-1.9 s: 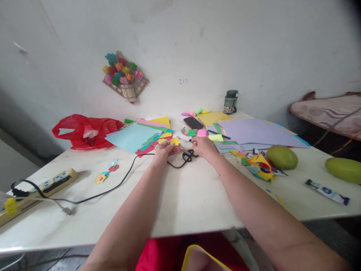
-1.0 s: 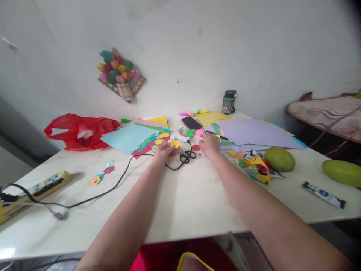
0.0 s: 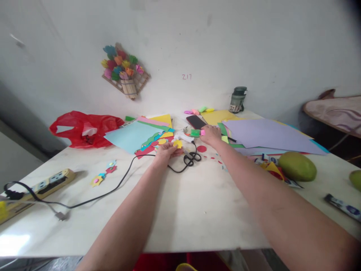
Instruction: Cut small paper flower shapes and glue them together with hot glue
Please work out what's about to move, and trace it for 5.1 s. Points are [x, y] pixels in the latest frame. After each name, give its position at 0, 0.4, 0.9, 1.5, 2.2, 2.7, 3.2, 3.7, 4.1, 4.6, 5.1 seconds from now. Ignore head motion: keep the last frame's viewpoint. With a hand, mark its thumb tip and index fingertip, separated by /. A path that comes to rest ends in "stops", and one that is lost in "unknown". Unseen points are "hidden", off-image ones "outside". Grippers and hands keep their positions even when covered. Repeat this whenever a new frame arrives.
green clay packet: [195, 133] [195, 133] [193, 133] [185, 131] [183, 138] [183, 139] [182, 141] [183, 138] [182, 139] [181, 139] [178, 144]
right hand: [202, 135]/[201, 131] [201, 134]/[199, 136] [195, 138]/[194, 130] [186, 132]/[188, 133] [184, 137]/[187, 137] [182, 143]/[186, 131] [180, 145]/[187, 138] [181, 139]/[184, 135] [179, 142]/[185, 138] [177, 142]/[180, 139] [178, 143]/[178, 141]

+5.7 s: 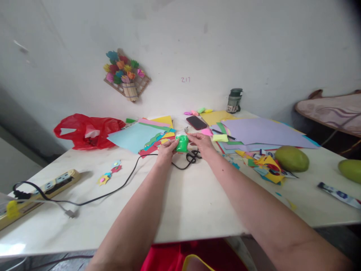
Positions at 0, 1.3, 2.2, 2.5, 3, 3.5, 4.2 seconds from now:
green clay packet: [182, 144] [186, 149] stops
left hand: [179, 140]/[180, 142] [184, 144]/[185, 144] [184, 144]/[183, 149] stops
right hand: [187, 135]/[188, 135] [184, 143]/[185, 141] stops

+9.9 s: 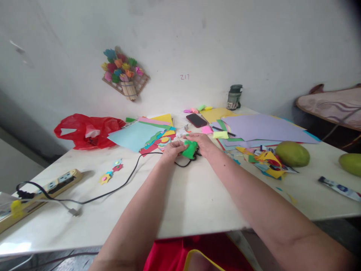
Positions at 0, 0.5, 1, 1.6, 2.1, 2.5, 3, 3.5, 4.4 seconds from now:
green clay packet: [191, 149] [186, 146] [186, 146] [184, 144] [182, 142] [185, 145] [186, 148] [184, 145] [182, 146]
left hand: [189, 146]/[185, 148] [186, 143]/[182, 146] [185, 142]/[183, 144] [183, 141]/[181, 142] [180, 140]/[179, 141] [184, 141]/[183, 139] stops
right hand: [185, 138]/[186, 136] [191, 133]/[191, 130] [198, 131]/[198, 131] [196, 129]/[195, 130] [194, 131]/[196, 132] [194, 132]/[194, 131] [194, 129]/[193, 132] [193, 132]/[194, 133] [186, 137]/[190, 136]

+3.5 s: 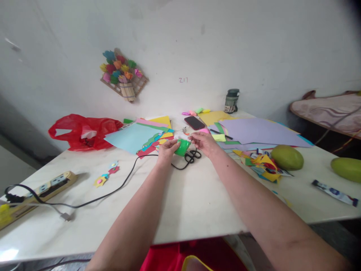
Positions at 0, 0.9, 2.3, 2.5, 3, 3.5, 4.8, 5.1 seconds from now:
right hand: [191, 134]/[192, 135] [184, 139]/[188, 139] [184, 140]/[188, 140] [184, 140]/[187, 140] [184, 140]/[188, 140] [186, 139]/[188, 139] [183, 142]/[184, 141] [182, 142]/[183, 143]

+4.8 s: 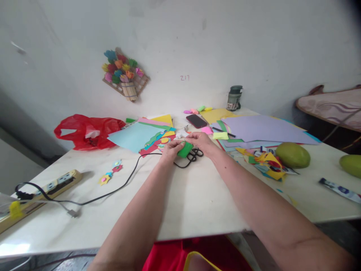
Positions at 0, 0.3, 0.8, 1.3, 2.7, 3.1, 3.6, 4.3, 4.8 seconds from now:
right hand: [185, 140]/[186, 139] [184, 141]/[185, 141] [185, 140]/[187, 144] [185, 143]/[186, 144] [188, 136]/[190, 140] [186, 141]/[188, 144] [188, 135]/[191, 139] [191, 133]/[195, 133] [189, 133]/[192, 137]

